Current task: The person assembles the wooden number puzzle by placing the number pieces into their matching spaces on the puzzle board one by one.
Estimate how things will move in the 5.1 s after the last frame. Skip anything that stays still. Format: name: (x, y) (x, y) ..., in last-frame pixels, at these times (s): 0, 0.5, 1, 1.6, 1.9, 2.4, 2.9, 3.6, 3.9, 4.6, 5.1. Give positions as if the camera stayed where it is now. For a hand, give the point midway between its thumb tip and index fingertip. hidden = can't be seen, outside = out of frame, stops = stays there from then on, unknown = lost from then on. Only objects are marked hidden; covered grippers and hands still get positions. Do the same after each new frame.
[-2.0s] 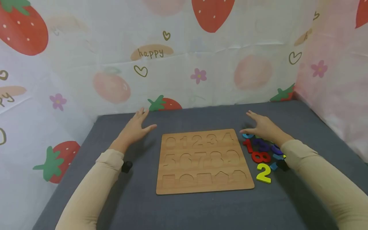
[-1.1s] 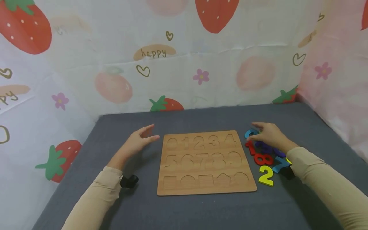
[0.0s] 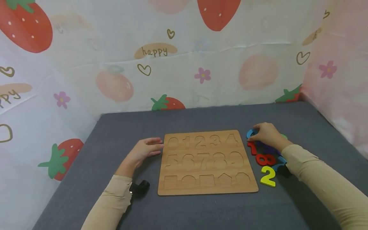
blue number 0 piece: (252, 134) (246, 129) (222, 127) (195, 131) (186, 132) (176, 138) (172, 142) stops
right hand: (243, 132) (237, 128) (216, 126) (190, 129) (182, 131) (171, 136) (169, 139) (169, 141) (169, 141) (191, 128) (217, 128)

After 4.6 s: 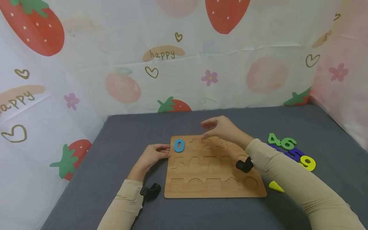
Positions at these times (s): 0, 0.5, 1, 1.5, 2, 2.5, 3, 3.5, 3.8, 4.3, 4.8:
red number 1 piece: (260, 150) (260, 150) (260, 150) (260, 150) (260, 150) (261, 150) (261, 151) (246, 142) (228, 139) (206, 139) (196, 141)
right hand: (198, 130) (224, 131) (241, 136) (251, 141) (251, 145) (251, 148) (250, 148) (237, 139) (222, 136) (202, 137) (192, 138)

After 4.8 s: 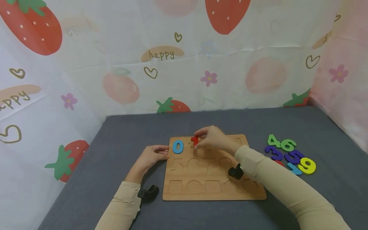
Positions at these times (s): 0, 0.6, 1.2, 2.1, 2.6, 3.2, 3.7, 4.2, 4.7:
right hand: (191, 139) (188, 142) (188, 143) (188, 143) (192, 138) (218, 132) (238, 136) (256, 148) (263, 163)

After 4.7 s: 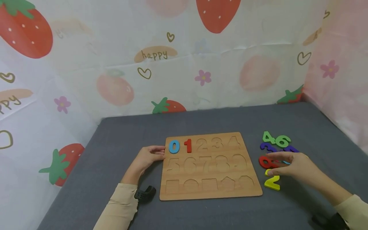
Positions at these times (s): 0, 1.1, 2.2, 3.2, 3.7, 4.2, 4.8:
yellow number 2 piece: (272, 180) (272, 182) (271, 181) (253, 161) (226, 150) (214, 145) (204, 143)
right hand: (258, 160) (260, 171) (260, 176) (244, 159) (219, 147) (208, 143) (199, 141)

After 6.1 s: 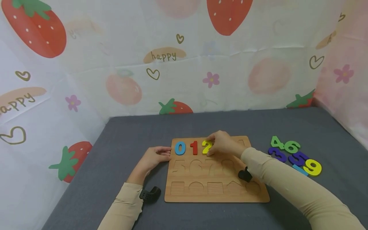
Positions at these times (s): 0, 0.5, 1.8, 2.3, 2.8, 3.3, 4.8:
right hand: (202, 144) (202, 145) (217, 139) (235, 138) (250, 136) (263, 135) (267, 147)

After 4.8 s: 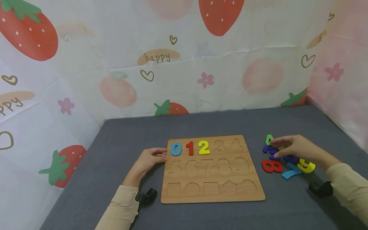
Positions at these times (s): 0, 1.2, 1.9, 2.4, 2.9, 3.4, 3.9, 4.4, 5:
purple number 3 piece: (271, 153) (269, 154) (267, 151) (259, 144) (235, 143) (224, 142) (221, 145) stops
right hand: (263, 146) (261, 151) (256, 149) (248, 142) (228, 140) (218, 140) (214, 142) stops

